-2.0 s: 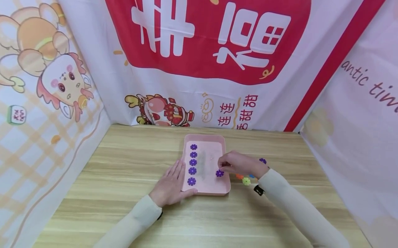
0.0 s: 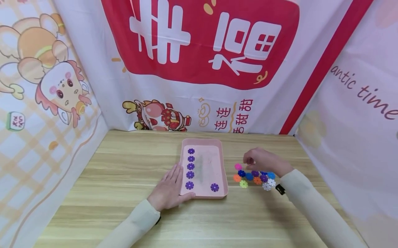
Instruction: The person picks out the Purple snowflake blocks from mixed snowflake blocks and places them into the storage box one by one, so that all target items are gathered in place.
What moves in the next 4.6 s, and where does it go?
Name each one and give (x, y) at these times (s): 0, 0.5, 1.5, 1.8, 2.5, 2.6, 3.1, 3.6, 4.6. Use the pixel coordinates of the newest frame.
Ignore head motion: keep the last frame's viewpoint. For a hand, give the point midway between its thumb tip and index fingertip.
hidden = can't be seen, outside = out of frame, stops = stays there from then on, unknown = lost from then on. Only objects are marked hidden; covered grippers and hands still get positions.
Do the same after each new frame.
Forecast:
purple snowflake block: (264, 178) (264, 178) (263, 177) (262, 176) (264, 177) (263, 176) (256, 170) (238, 165) (211, 175)
right hand: (242, 168) (259, 176) (259, 178) (259, 178) (261, 176) (261, 175) (254, 166) (234, 163) (207, 170)

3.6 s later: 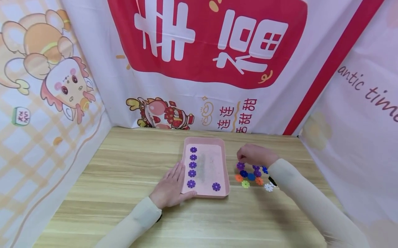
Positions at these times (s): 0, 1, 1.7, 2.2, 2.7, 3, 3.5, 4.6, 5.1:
purple snowflake block: (241, 165) (213, 174) stops
right hand: (236, 163) (210, 169) (210, 171) (227, 164) (250, 170) (253, 167) (250, 167) (249, 165) (249, 161)

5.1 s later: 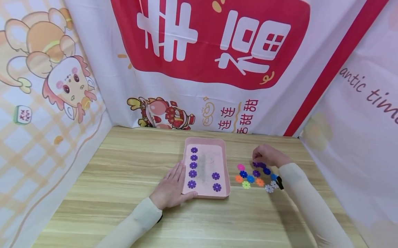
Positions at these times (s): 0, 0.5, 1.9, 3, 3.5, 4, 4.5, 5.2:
purple snowflake block: (256, 165) (242, 157) hidden (215, 167) stops
purple snowflake block: (262, 165) (262, 165) (262, 165) (262, 165) (262, 165) (262, 164) (262, 164) (251, 156)
right hand: (250, 161) (238, 155) unknown

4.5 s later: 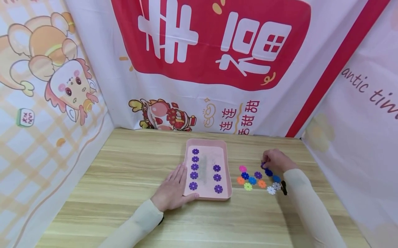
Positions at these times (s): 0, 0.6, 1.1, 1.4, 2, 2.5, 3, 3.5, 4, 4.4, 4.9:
purple snowflake block: (264, 165) (252, 157) (229, 152) (220, 154) (217, 158) stops
right hand: (259, 165) (250, 155) (227, 149) (217, 151) (214, 153) (214, 155) (221, 153) (245, 165) (253, 177) (253, 177) (253, 171)

